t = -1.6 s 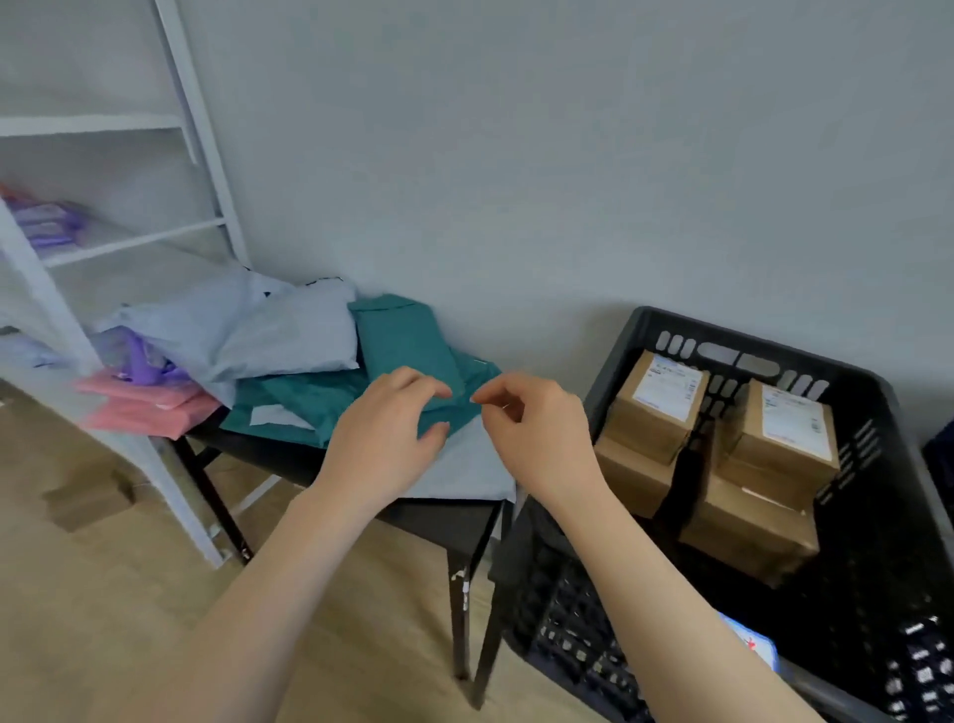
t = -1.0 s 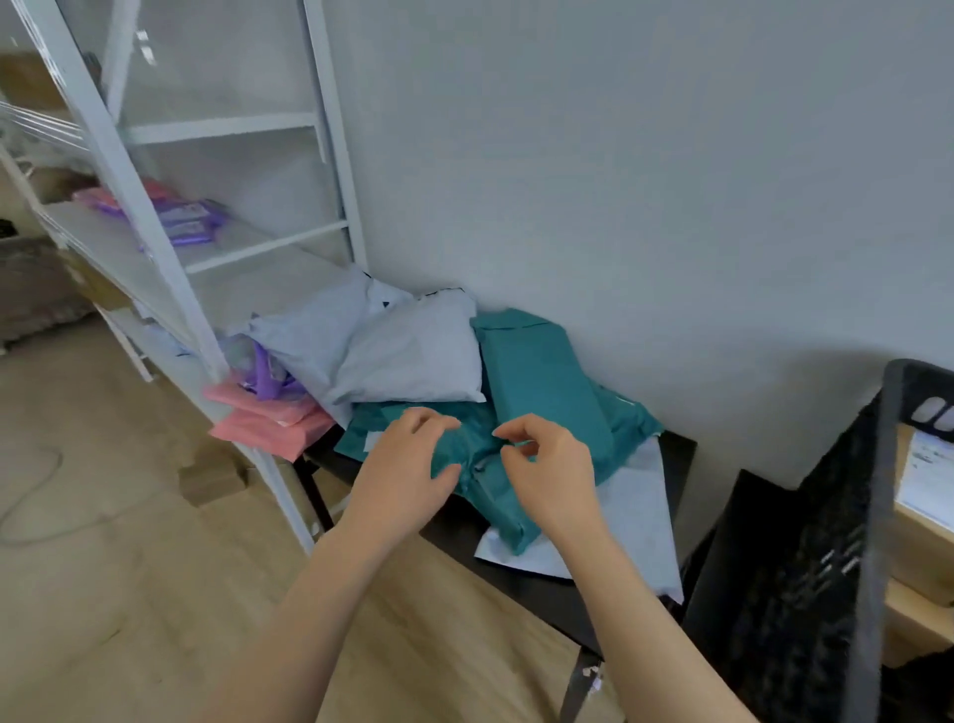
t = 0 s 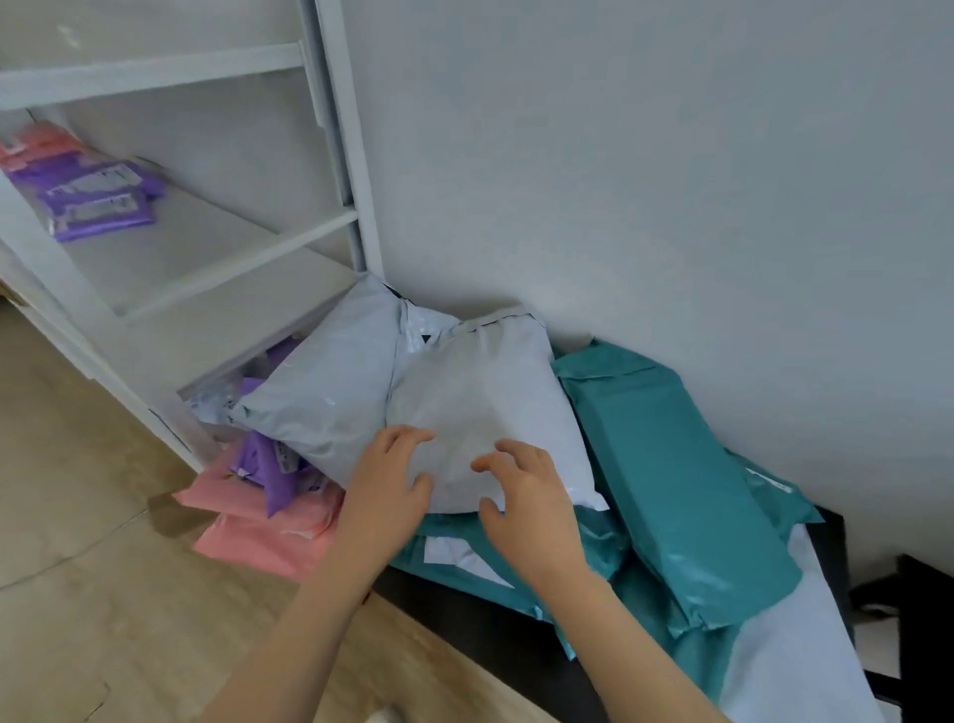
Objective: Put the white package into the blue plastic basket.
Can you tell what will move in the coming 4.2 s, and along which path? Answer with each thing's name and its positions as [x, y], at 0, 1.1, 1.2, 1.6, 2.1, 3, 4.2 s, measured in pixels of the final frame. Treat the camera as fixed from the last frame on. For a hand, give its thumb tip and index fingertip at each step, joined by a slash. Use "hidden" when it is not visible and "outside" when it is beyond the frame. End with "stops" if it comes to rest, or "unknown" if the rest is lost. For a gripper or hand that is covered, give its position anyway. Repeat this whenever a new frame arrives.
flat white plastic mailer package: [484, 407] [530, 347] [541, 348] [607, 368] [638, 387] [653, 422] [658, 441]
left hand: [422, 472]/[431, 430] [419, 348]/[406, 331] [453, 357]/[438, 355] [546, 368]/[570, 393] [586, 376]/[571, 384] [605, 376]/[589, 391] [567, 369]/[557, 395]
right hand: [487, 495]/[474, 459] [550, 318]/[552, 322] [586, 306]/[590, 313] [707, 353]/[698, 360] [793, 481]/[805, 459] [799, 432]/[798, 425] [820, 467]/[788, 480]

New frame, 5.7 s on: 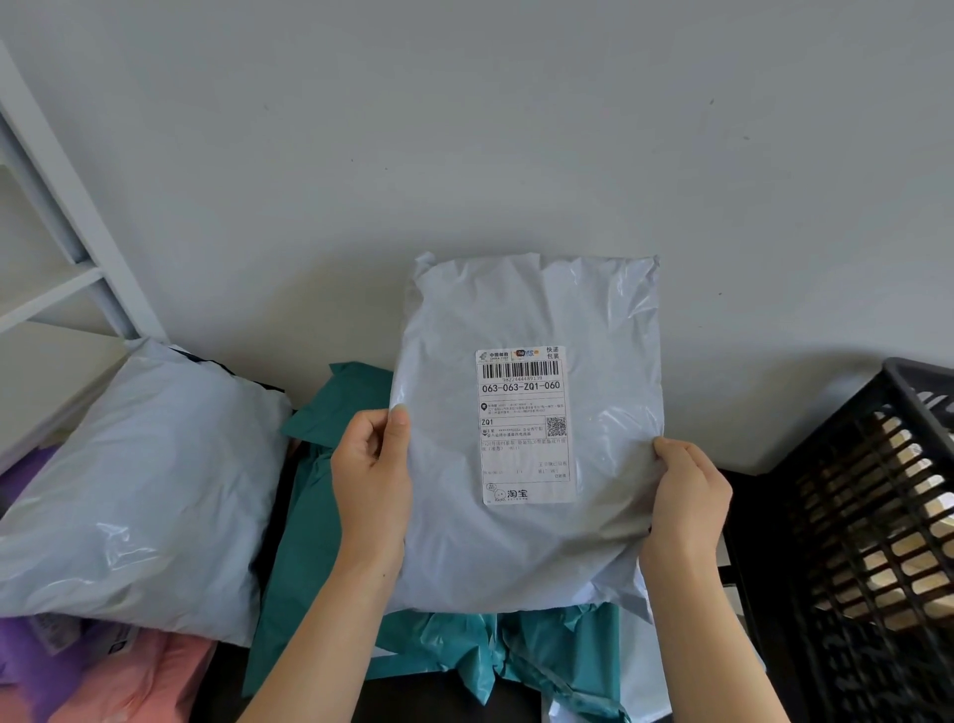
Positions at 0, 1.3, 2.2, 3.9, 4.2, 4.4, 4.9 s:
flat white plastic mailer package: [528, 435] outside outside hidden outside outside outside
left hand: [399, 405]/[411, 428] [837, 503]/[711, 384] outside outside outside outside outside
right hand: [655, 445]/[640, 448] outside outside unknown

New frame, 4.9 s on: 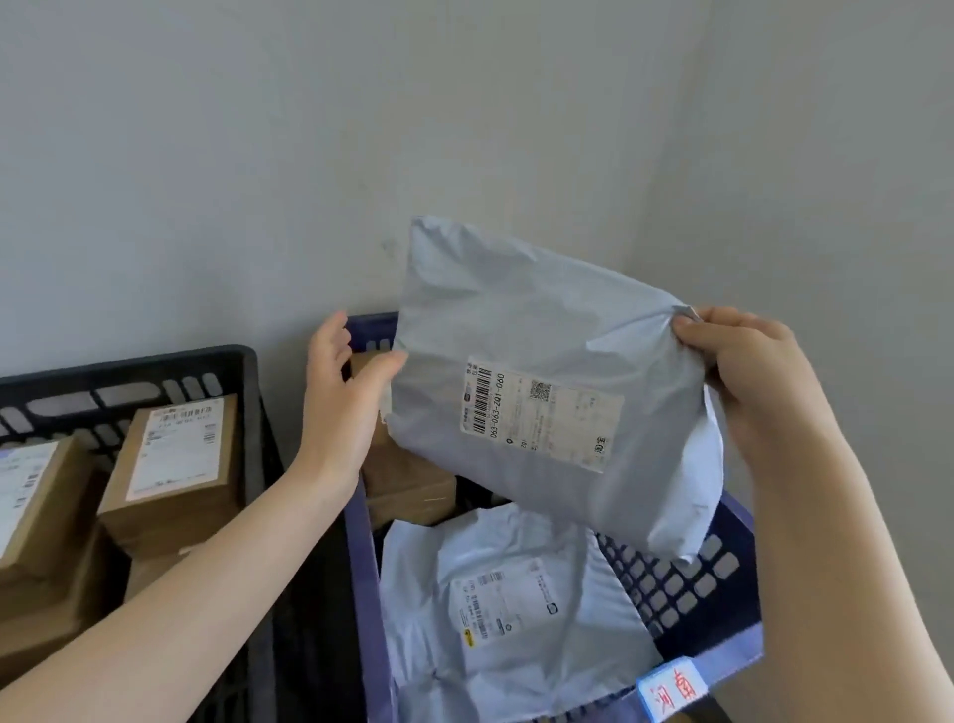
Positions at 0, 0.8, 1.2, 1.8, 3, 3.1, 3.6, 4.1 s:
flat white plastic mailer package: [555, 388] [563, 564] [545, 595] [532, 595] [524, 599] [525, 599] [505, 590] [505, 590]
left hand: [398, 347]/[352, 304] [428, 506]/[419, 486] [459, 534]/[453, 473] [473, 643]/[459, 517] [479, 653]/[459, 521] [480, 651]/[460, 519] [468, 606]/[455, 523] [448, 466]/[440, 431]
right hand: [665, 331]/[656, 333] [575, 427]/[572, 439] [562, 516]/[540, 484] [551, 625]/[505, 512] [545, 632]/[498, 519] [545, 629]/[500, 518] [547, 586]/[498, 515] [487, 464]/[451, 438]

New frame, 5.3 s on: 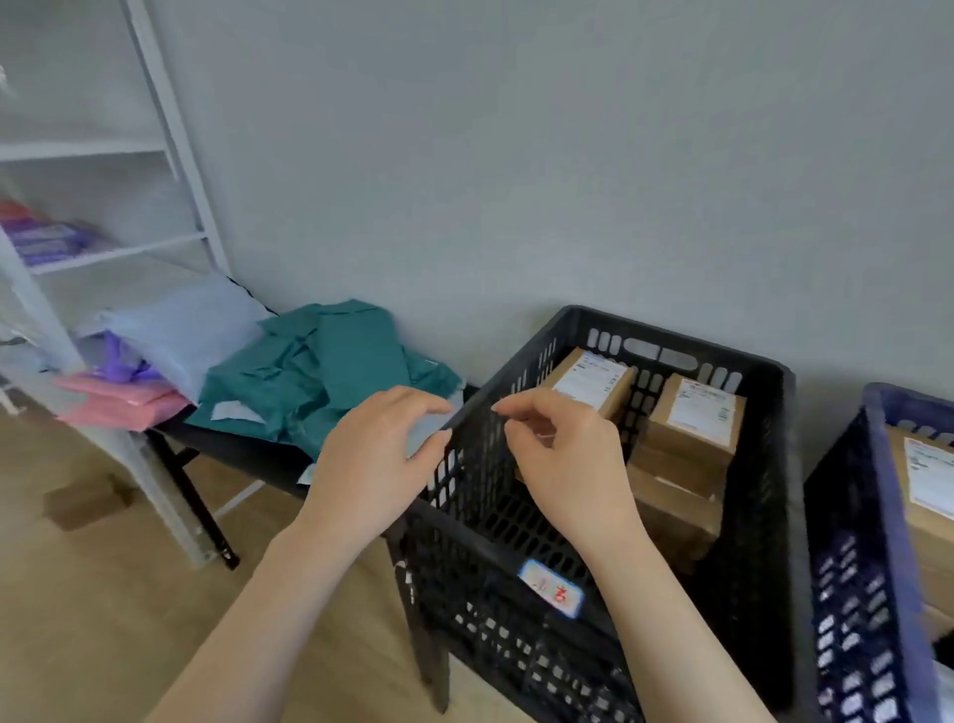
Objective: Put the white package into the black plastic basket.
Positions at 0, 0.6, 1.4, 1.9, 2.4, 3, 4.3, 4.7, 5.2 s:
plump white plastic mailer package: [189, 328] [189, 328] [189, 328] [189, 328] [189, 328] [196, 330] [225, 324] [245, 315] [254, 302]
left hand: [442, 430]/[448, 408] [235, 445]/[243, 418] [194, 371]/[200, 354] [133, 317]/[138, 303] [92, 276]/[111, 287] [126, 302]/[141, 307] [173, 317]/[181, 324] [180, 295]/[194, 307] [185, 282]/[205, 296]
right hand: [516, 420]/[490, 404] [276, 416]/[257, 402] [237, 358]/[222, 350] [209, 336]/[194, 328] [143, 292]/[144, 290] [148, 302]/[172, 300] [213, 294]/[242, 270] [247, 288]/[269, 271] [235, 313]/[248, 301]

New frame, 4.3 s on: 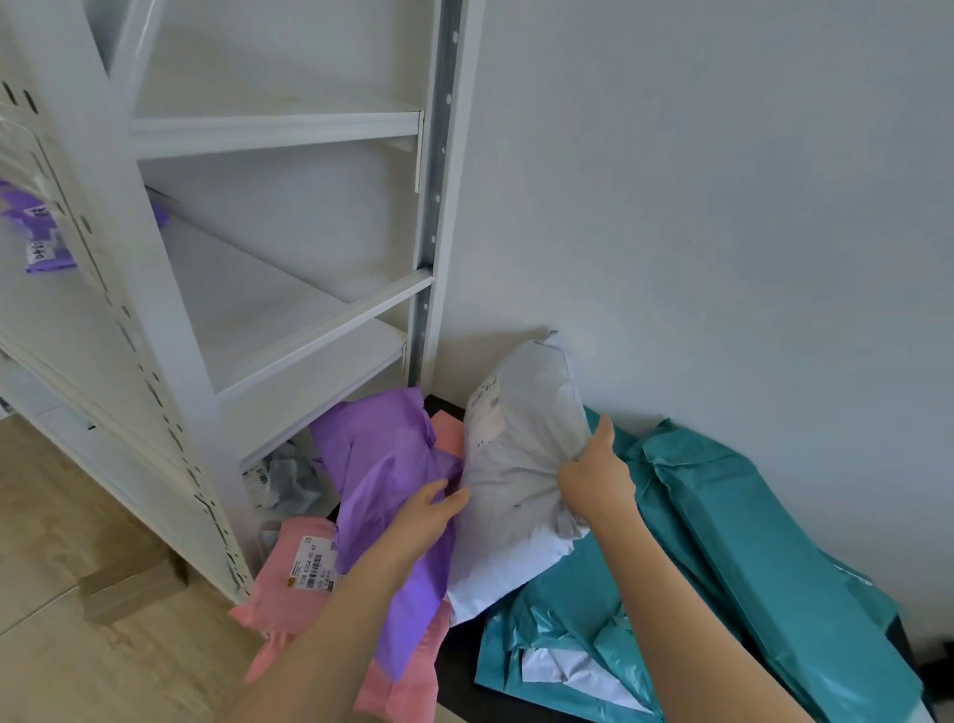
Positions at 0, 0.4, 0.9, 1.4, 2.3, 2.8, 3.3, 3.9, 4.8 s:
plump white plastic mailer package: [517, 474] [560, 467] [596, 457] [626, 460] [642, 456] [652, 459] [673, 450] [766, 436] outside
left hand: [469, 485]/[447, 473] [495, 452]/[510, 470] [556, 459]/[535, 453] [586, 483]/[556, 445] [596, 480]/[572, 437] [605, 482]/[582, 440] [671, 472]/[600, 418] [749, 435]/[704, 409] outside
right hand: [575, 467]/[606, 410] [673, 481]/[675, 429] [695, 559]/[677, 509] [712, 485]/[712, 483] [723, 485]/[743, 477] [741, 496]/[753, 479] [760, 502]/[789, 480] [912, 515]/outside unknown

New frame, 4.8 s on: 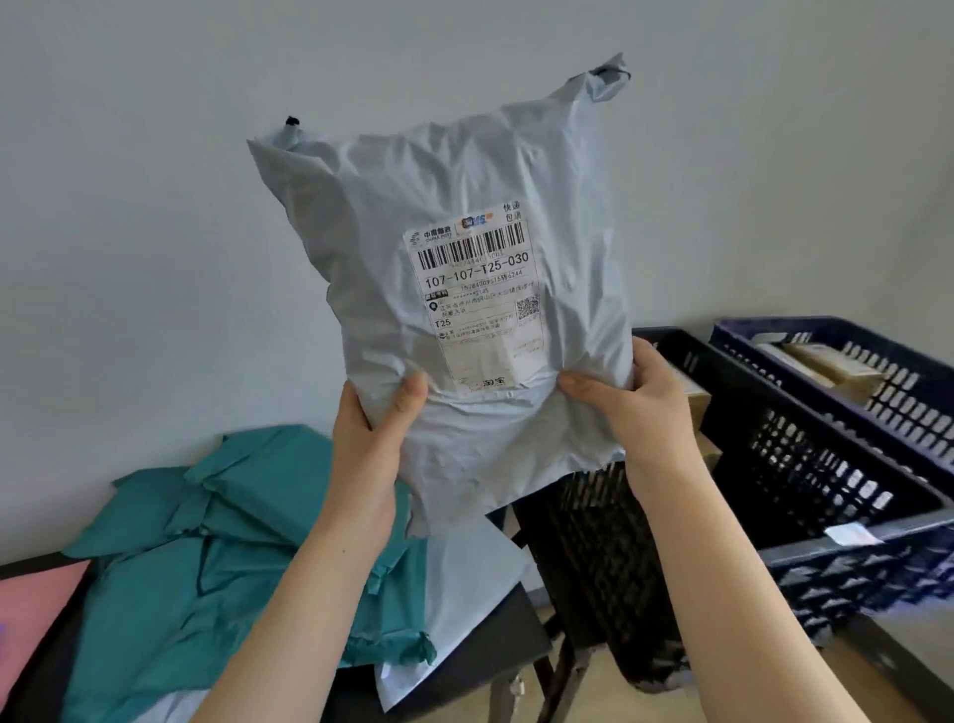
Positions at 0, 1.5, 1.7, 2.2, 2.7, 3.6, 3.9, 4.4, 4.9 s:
plump white plastic mailer package: [474, 306] [773, 396] [782, 422] [736, 511] [734, 533] [724, 546] [718, 547] [714, 548] [709, 537]
left hand: [432, 372]/[404, 344] [705, 324]/[643, 306] [707, 344]/[649, 333] [676, 465]/[631, 474] [714, 545]/[644, 478] [642, 495]/[633, 496] [617, 499]/[613, 512] [615, 487]/[606, 488] [669, 496]/[640, 477]
right hand: [556, 381]/[586, 349] [818, 379]/[804, 365] [817, 381]/[796, 375] [741, 435]/[714, 440] [797, 538]/[708, 467] [775, 542]/[694, 464] [774, 539]/[697, 465] [755, 535]/[697, 472] [737, 530]/[677, 460]

